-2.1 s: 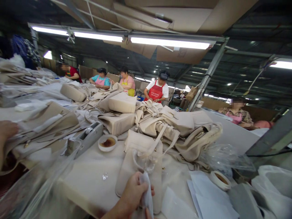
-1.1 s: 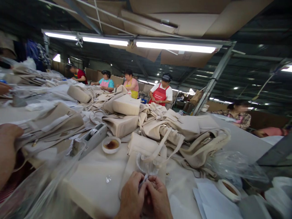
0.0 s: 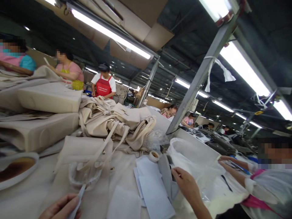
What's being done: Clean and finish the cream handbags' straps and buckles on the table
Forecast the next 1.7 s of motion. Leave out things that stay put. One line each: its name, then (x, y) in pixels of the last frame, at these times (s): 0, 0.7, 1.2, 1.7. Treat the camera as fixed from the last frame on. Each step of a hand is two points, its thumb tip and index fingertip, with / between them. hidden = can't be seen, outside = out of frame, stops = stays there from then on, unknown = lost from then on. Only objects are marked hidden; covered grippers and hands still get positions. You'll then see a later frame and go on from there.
folded white tissue wrap: hidden (70, 217) (78, 209) (77, 205)
right hand: (170, 170)/(168, 175) (185, 202)/(194, 214) (83, 200)/(88, 206) (83, 206)/(84, 209)

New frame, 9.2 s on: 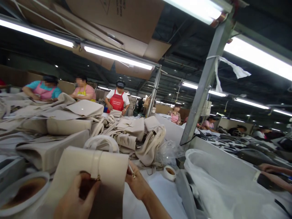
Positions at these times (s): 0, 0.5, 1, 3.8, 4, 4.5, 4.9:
cream handbag with buckle strap: (91, 186) (99, 172) (98, 179) (88, 179) (89, 184) (89, 190) (89, 190)
cream handbag with long loose straps: (151, 144) (151, 144) (147, 149) (150, 150) stops
left hand: (98, 182)/(91, 181) (99, 177)/(98, 178) (97, 187)/(93, 190) (81, 185)/(91, 191) (84, 187)/(90, 195) (90, 183)/(87, 182) (89, 185)/(86, 180)
right hand: (117, 175)/(114, 162) (145, 169)/(149, 172) (150, 141)/(150, 142) (88, 186)/(85, 194) (85, 190)/(85, 187) (90, 179)/(96, 170) (89, 179)/(94, 173)

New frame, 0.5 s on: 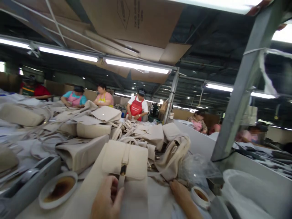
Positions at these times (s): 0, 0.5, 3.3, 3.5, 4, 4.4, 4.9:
cream handbag with buckle strap: (120, 179) (119, 188) (112, 190) (114, 196) (113, 202) (113, 201) (111, 200)
cream handbag with long loose straps: (174, 156) (170, 160) (177, 165) stops
left hand: (120, 185)/(118, 186) (119, 198)/(114, 199) (107, 197)/(117, 206) (110, 200)/(115, 211) (114, 195)/(111, 193) (112, 196)/(110, 190) (115, 198)/(108, 195)
right hand: (165, 182)/(170, 187) (172, 151)/(172, 152) (113, 198)/(109, 206) (110, 203)/(109, 197) (115, 190)/(119, 179) (113, 190)/(117, 183) (118, 193)/(114, 189)

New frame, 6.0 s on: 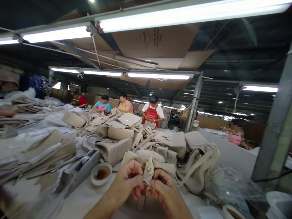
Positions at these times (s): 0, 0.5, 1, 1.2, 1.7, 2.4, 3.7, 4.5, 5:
cream handbag with buckle strap: (147, 182) (148, 180) (150, 194) (149, 200) (148, 187) (147, 185) (147, 186) (146, 187) (146, 177)
white tissue sheet: hidden hidden hidden outside outside outside hidden outside (156, 183)
left hand: (145, 176)/(140, 172) (143, 177)/(146, 183) (149, 170)/(145, 173) (152, 177)/(147, 184) (152, 157)/(153, 159) (150, 158)/(151, 157) (150, 161)/(150, 159) (152, 165)/(150, 170) (153, 171)/(151, 179)
right hand: (148, 182)/(153, 182) (146, 183)/(149, 184) (141, 212)/(144, 210) (140, 214)/(142, 212) outside outside (232, 218)/(233, 218) outside (162, 179)/(159, 181)

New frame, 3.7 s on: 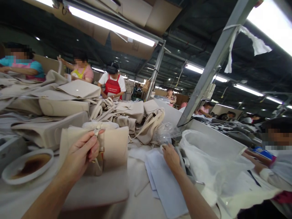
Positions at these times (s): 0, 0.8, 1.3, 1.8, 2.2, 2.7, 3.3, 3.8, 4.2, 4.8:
cream handbag with buckle strap: (95, 164) (94, 166) (91, 157) (89, 157) (93, 151) (91, 152) (92, 154) (90, 156) (89, 156) (83, 158)
white tissue sheet: hidden (162, 179) (106, 158) (103, 156) (100, 155) (90, 158) (81, 160) (81, 165) (76, 169) (86, 159)
left hand: (99, 137)/(102, 133) (102, 140)/(100, 145) (100, 147)/(101, 155) (98, 148)/(97, 156) (92, 151)/(91, 159) (90, 154)/(83, 162) (68, 152)/(79, 151) (86, 158)/(98, 154) (85, 142)/(103, 152) (94, 163)/(101, 152)
right hand: (163, 152)/(164, 151) (167, 171)/(165, 173) (115, 150)/(113, 151) unknown

